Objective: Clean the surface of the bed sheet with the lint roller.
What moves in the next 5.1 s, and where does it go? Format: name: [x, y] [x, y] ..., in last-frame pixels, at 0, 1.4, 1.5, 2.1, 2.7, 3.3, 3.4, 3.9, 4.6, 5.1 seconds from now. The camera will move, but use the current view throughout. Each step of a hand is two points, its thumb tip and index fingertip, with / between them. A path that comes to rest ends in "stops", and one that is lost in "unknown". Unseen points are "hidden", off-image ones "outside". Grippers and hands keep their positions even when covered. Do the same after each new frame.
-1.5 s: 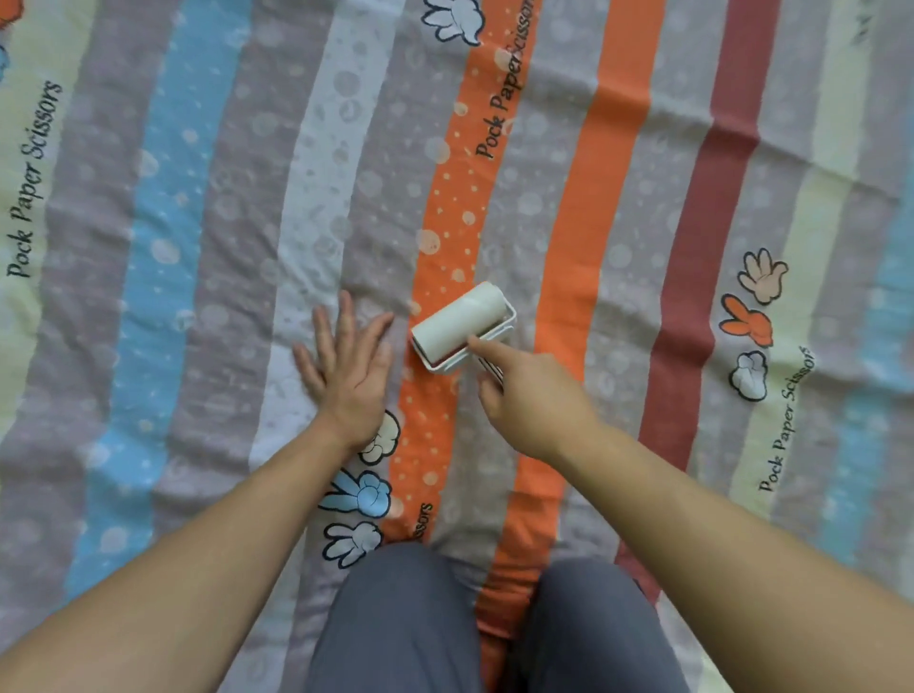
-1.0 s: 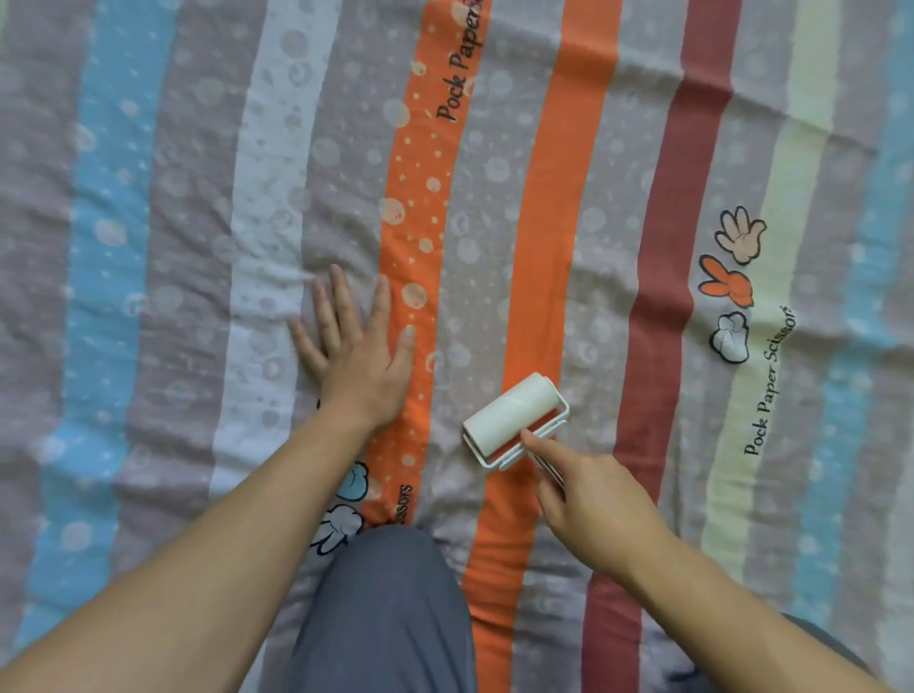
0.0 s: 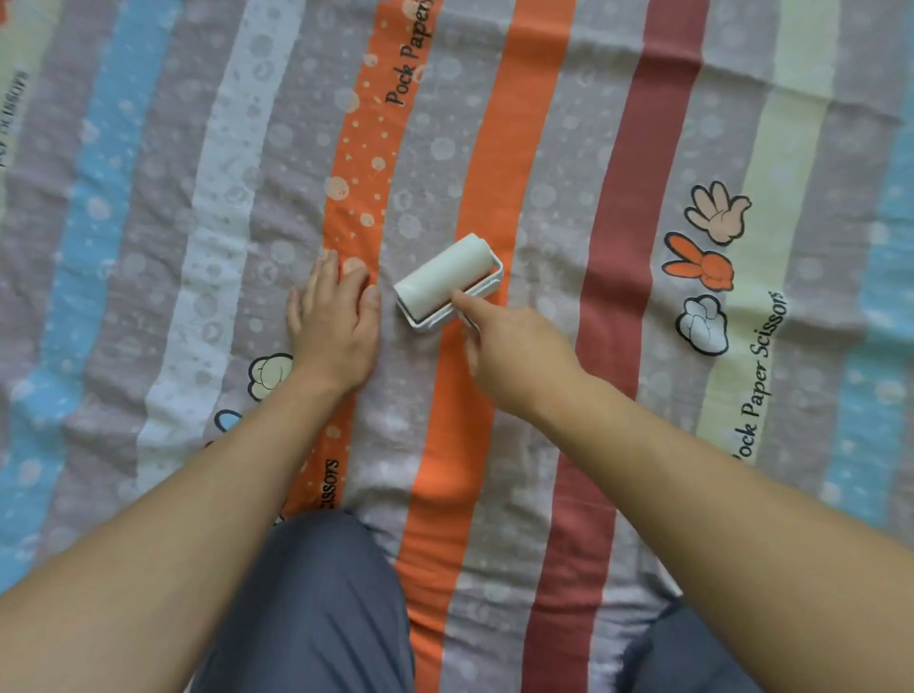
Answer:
white lint roller: [448, 281] [632, 420] [655, 452] [757, 388] [735, 432] [823, 488] [801, 441] [807, 430] outside [870, 440]
left hand: [369, 288]/[368, 271] [513, 340]/[475, 279] [537, 345]/[492, 280] [584, 348]/[552, 315] [640, 365]/[624, 328] [673, 367]/[658, 316] [671, 360]/[659, 314] [694, 367]/[660, 306] [764, 388]/[722, 324] [739, 354]/[711, 333]
right hand: [467, 326]/[451, 286] [654, 469]/[629, 419] [685, 504]/[656, 448] [786, 440]/[749, 384] [770, 482]/[732, 433] [873, 529]/[816, 480] [856, 486]/[797, 438] [836, 479]/[800, 434] outside [906, 490]/[866, 441]

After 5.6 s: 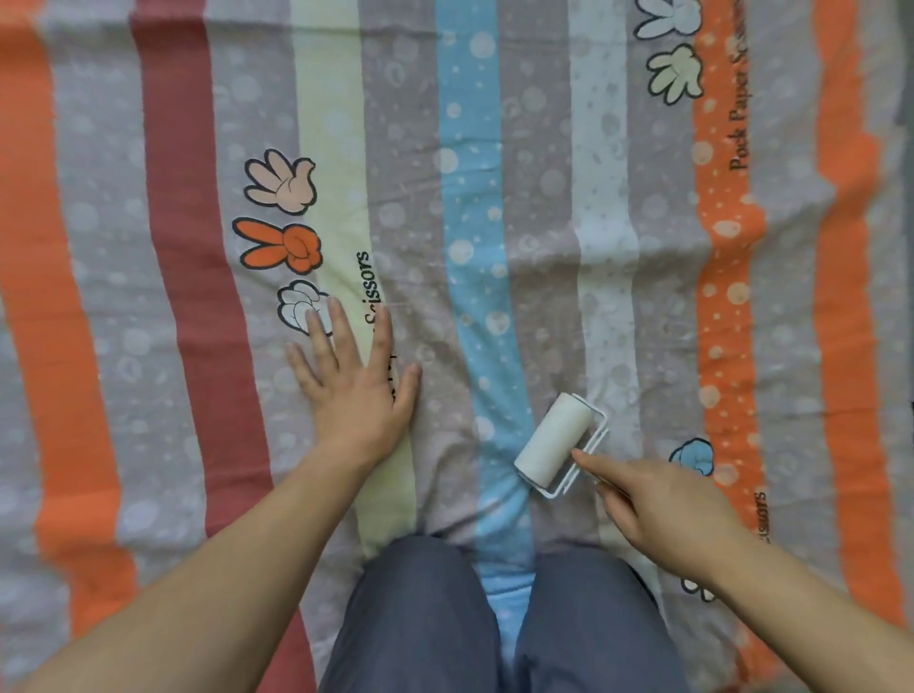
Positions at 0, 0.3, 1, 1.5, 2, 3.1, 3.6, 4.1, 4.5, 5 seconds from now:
white lint roller: [561, 444] [589, 431] [638, 424] [720, 405] [665, 382] [715, 356] [838, 474] outside [825, 366] outside
left hand: [412, 363]/[377, 307] [420, 365]/[388, 309] [519, 370]/[475, 319] [548, 380]/[525, 329] [561, 376]/[538, 326] [603, 385]/[589, 328] [680, 436]/[650, 370] [721, 460]/[673, 368] [731, 456]/[667, 371] [799, 482]/[744, 385]
right hand: [595, 480]/[565, 441] [638, 477]/[596, 437] [669, 462]/[638, 423] [767, 446]/[725, 412] [700, 430]/[677, 390] [747, 390]/[719, 355] [874, 508]/[839, 467] outside/[908, 426] [851, 391]/[816, 370] outside

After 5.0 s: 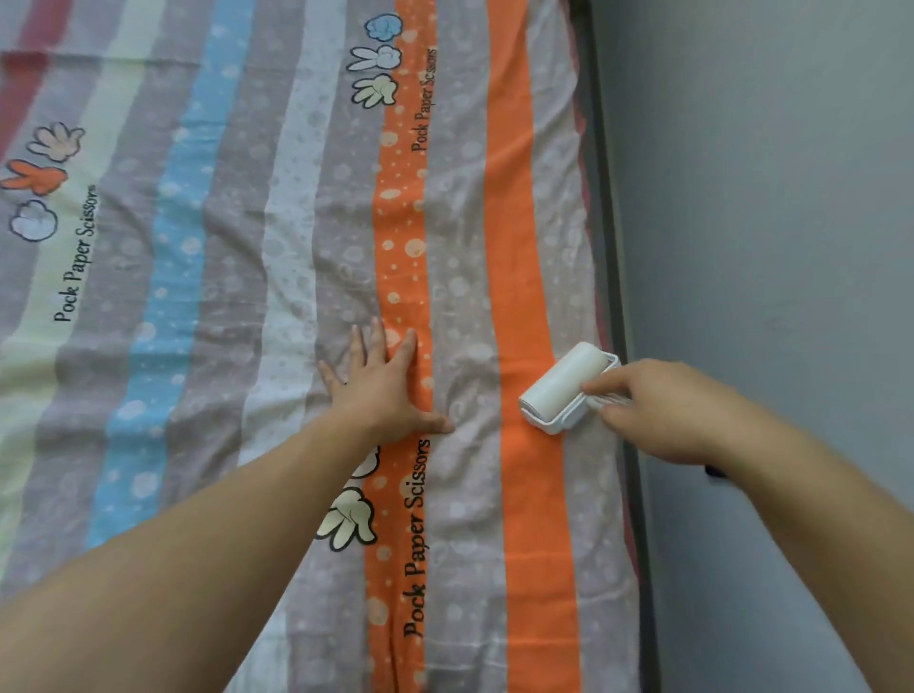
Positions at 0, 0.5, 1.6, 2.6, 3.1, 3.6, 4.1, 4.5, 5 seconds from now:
white lint roller: [568, 387] [528, 281] [526, 333] [506, 387] [584, 511] [430, 387] [495, 545] [343, 374] [416, 537]
left hand: [458, 426]/[408, 322] [454, 428]/[409, 322] [470, 412]/[415, 327] [462, 488]/[389, 382] [455, 523]/[394, 406] [384, 520]/[336, 412] [359, 539]/[330, 427] [317, 536]/[295, 435] [319, 551]/[273, 438]
right hand: [597, 402]/[573, 387] [543, 308]/[531, 287] [547, 361]/[531, 339] [527, 425]/[512, 390] [614, 559]/[592, 511] [446, 425]/[441, 394] [510, 583]/[508, 551] [352, 412]/[357, 385] [430, 586]/[427, 541]

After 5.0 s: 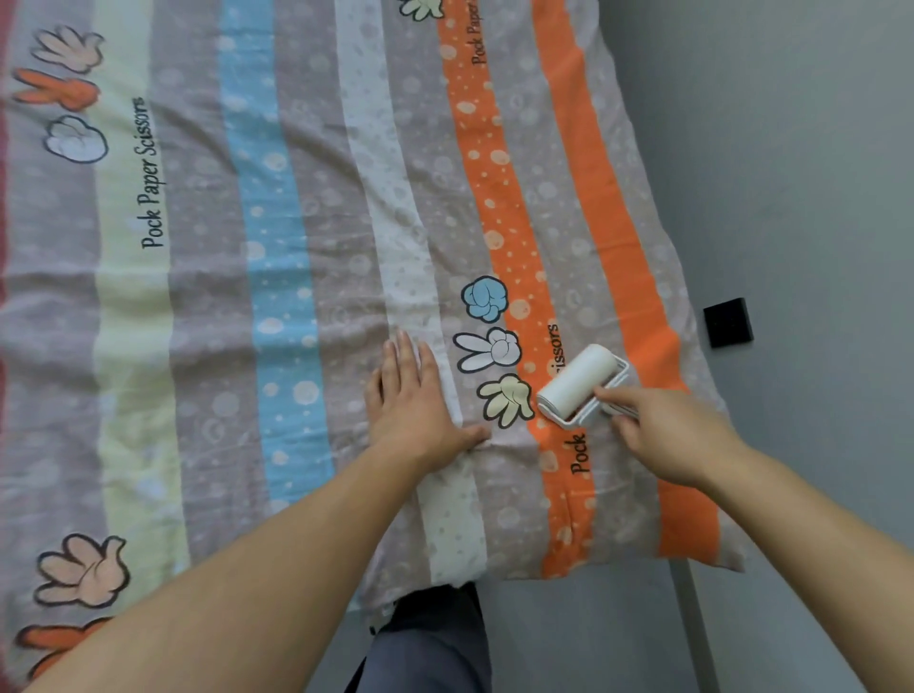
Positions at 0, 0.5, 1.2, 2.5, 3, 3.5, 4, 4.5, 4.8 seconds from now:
white lint roller: [583, 384] [446, 249] [573, 379] [411, 307] [358, 353] [366, 335] [275, 328] [316, 369] [133, 267]
left hand: [491, 418]/[417, 335] [410, 382]/[382, 334] [428, 412]/[350, 333] [272, 373]/[220, 306] [264, 419]/[191, 326] [227, 386]/[199, 327] [229, 417]/[150, 323] [206, 401]/[167, 334] [148, 409]/[59, 335]
right hand: [613, 411]/[589, 388] [468, 283]/[454, 257] [609, 399]/[577, 378] [443, 322]/[428, 314] [388, 370]/[372, 352] [405, 364]/[377, 335] [306, 365]/[286, 331] [354, 394]/[327, 368] [162, 300]/[158, 274]

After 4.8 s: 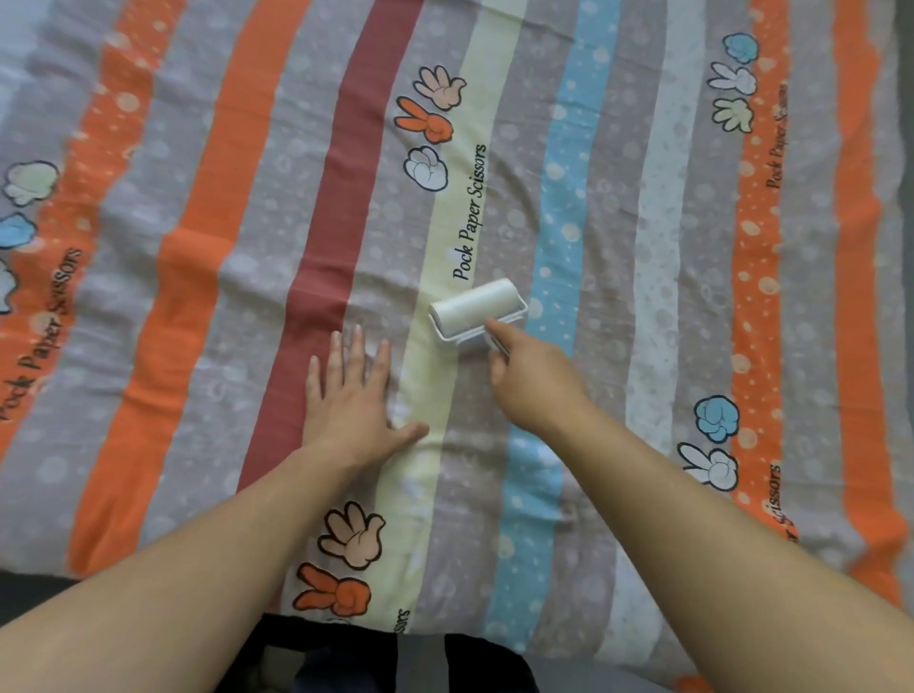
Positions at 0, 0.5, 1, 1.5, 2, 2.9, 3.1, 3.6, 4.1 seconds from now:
white lint roller: [477, 310] [543, 462] [388, 279] [435, 400] [402, 317] [410, 412] [411, 404] [317, 282] [374, 385]
left hand: [428, 419]/[381, 333] [432, 432]/[383, 339] [356, 399]/[295, 306] [343, 407]/[293, 323] [303, 369]/[283, 292] [281, 377]/[291, 286] [277, 388]/[292, 297] [226, 371]/[242, 304] [226, 375]/[266, 319]
right hand: [496, 349]/[485, 318] [572, 502]/[550, 461] [407, 321]/[401, 285] [455, 442]/[442, 403] [425, 347]/[410, 320] [430, 456]/[423, 414] [433, 447]/[426, 410] [331, 333]/[330, 290] [389, 428]/[386, 391]

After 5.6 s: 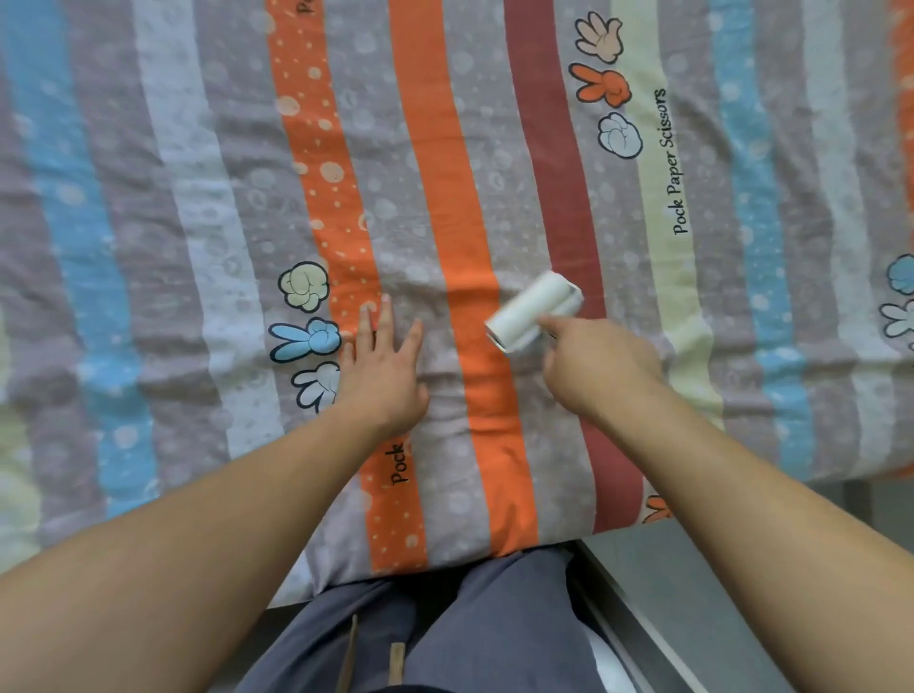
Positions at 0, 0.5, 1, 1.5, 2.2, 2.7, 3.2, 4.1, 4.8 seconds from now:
white lint roller: [533, 312] [513, 356] [460, 288] [488, 349] [380, 281] [468, 375] [297, 289] [293, 337] [274, 386]
left hand: [418, 378]/[415, 312] [404, 385]/[402, 322] [376, 366]/[362, 304] [402, 371]/[364, 309] [333, 365]/[304, 316] [338, 368]/[305, 314] [261, 388]/[214, 328] [236, 410]/[204, 331] [186, 432]/[141, 350]
right hand: [559, 345]/[541, 320] [537, 394]/[521, 359] [491, 337]/[470, 292] [522, 383]/[495, 342] [414, 324]/[391, 281] [491, 407]/[477, 374] [325, 327]/[312, 294] [320, 367]/[306, 333] [298, 422]/[289, 387]

